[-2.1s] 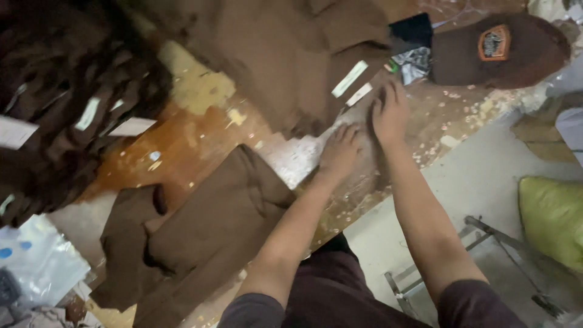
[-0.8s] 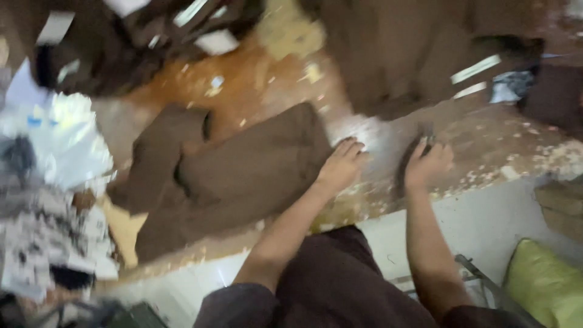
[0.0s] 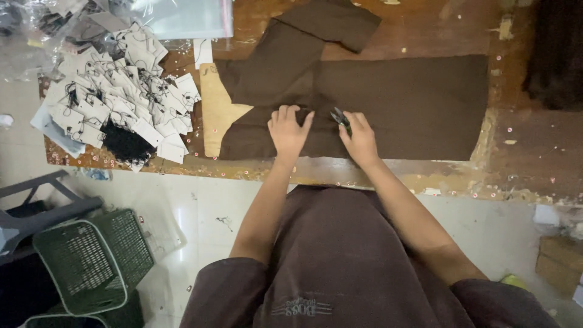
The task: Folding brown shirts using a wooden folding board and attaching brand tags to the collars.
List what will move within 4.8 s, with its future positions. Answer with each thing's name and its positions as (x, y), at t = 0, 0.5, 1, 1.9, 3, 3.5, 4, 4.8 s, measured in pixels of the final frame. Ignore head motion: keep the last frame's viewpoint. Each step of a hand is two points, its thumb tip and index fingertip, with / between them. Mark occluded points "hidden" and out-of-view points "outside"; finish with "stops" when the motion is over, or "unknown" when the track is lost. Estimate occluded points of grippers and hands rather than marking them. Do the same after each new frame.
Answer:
brown collared shirt: (351, 105) (348, 108) (344, 107) (344, 109) (340, 105) (339, 100) (353, 106) (331, 86)
green thread snips: (341, 118) (333, 116) (313, 125) (306, 120) (312, 117) (317, 115) (498, 134) (548, 162)
left hand: (311, 116)/(298, 111) (299, 114)/(297, 116) (288, 115)/(289, 117) (292, 120)/(293, 122) (279, 121)/(283, 124) (186, 166)/(174, 169) (254, 126)/(253, 123) (210, 53)/(209, 44)
right hand: (342, 126)/(345, 114) (327, 121)/(331, 110) (305, 110)/(304, 126) (292, 107)/(298, 121) (297, 102)/(301, 117) (306, 101)/(305, 115) (489, 126)/(507, 127) (308, 164)/(294, 173)

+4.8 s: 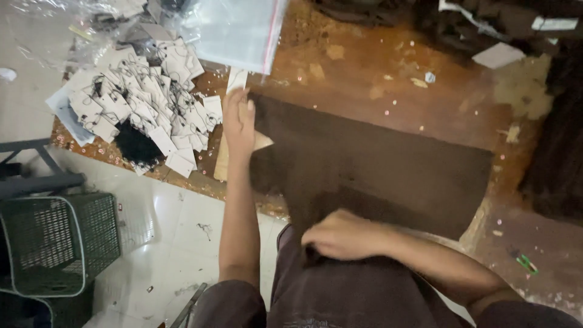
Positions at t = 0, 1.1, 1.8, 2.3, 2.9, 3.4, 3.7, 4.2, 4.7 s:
brown collared shirt: (360, 173) (347, 171) (383, 172) (366, 176) (306, 159) (271, 146) (258, 133) (299, 162) (310, 157)
wooden folding board: (228, 150) (228, 150) (228, 150) (228, 150) (228, 150) (228, 150) (265, 136) (332, 157) (376, 171)
left hand: (255, 107)/(255, 97) (335, 185)/(326, 167) (457, 252)/(461, 234) (376, 220)/(370, 217) (314, 205)/(314, 219) (220, 181)/(217, 185) (238, 205)/(232, 204) (299, 226)/(294, 221) (299, 209)/(289, 208)
right hand: (319, 231)/(303, 236) (443, 166)/(458, 153) (474, 183)/(478, 174) (434, 204)/(417, 197) (314, 159)/(318, 156) (259, 110)/(269, 96) (281, 115)/(284, 83) (328, 173)/(318, 157) (392, 188)/(392, 185)

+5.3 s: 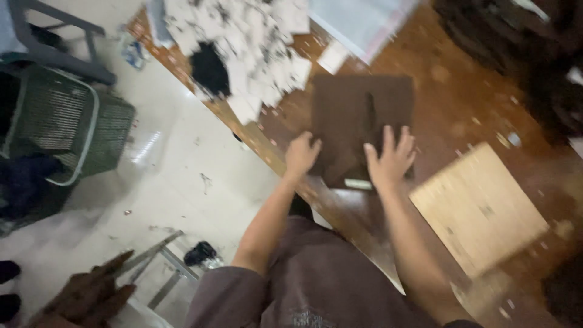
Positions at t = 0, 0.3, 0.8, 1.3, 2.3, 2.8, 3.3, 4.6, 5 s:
brown collared shirt: (362, 128) (354, 109) (355, 111) (352, 110) (352, 110) (352, 110) (352, 110) (340, 107) (342, 106)
white hang tag with string: hidden hidden hidden hidden hidden hidden hidden (377, 172) (355, 177)
small bunch of white hang tags: hidden hidden hidden hidden (249, 47) (251, 64) stops
left hand: (319, 142)/(311, 138) (248, 78)/(240, 72) (247, 19)/(225, 5) (261, 39)/(254, 17) (226, 41)/(219, 25) (235, 66)/(228, 50) (237, 26)/(225, 8) (329, 166)/(333, 159) (342, 165)/(336, 165)
right hand: (371, 146)/(390, 129) (328, 108)/(345, 91) (331, 103)/(345, 85) (333, 103)/(346, 87) (330, 108)/(344, 93) (329, 107)/(344, 91) (315, 100)/(330, 84) (395, 163)/(392, 169) (342, 176)/(340, 175)

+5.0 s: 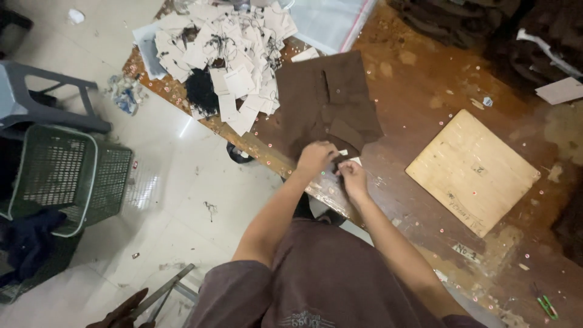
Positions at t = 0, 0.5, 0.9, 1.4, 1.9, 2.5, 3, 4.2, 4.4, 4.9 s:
brown collared shirt: (328, 105) (332, 111) (334, 112) (334, 116) (333, 115) (331, 116) (340, 107) (369, 150) (406, 166) outside
white hang tag with string: (353, 163) (341, 180) (342, 183) (344, 185) (346, 188) (341, 187) (348, 125) (372, 156) (420, 172) outside
left hand: (338, 152)/(333, 153) (339, 156)/(341, 156) (328, 142)/(329, 141) (342, 169)/(350, 150) (341, 172)/(353, 154) (345, 162)/(345, 151) (323, 152)/(329, 136) (372, 149)/(354, 122) (425, 163)/(408, 133) outside
right hand: (341, 165)/(339, 165) (342, 173)/(342, 164) (358, 182)/(356, 177) (354, 184)/(352, 182) (348, 170)/(347, 167) (349, 166)/(350, 163) (361, 136)/(366, 122) (403, 153)/(407, 151) (451, 173)/(459, 171) outside

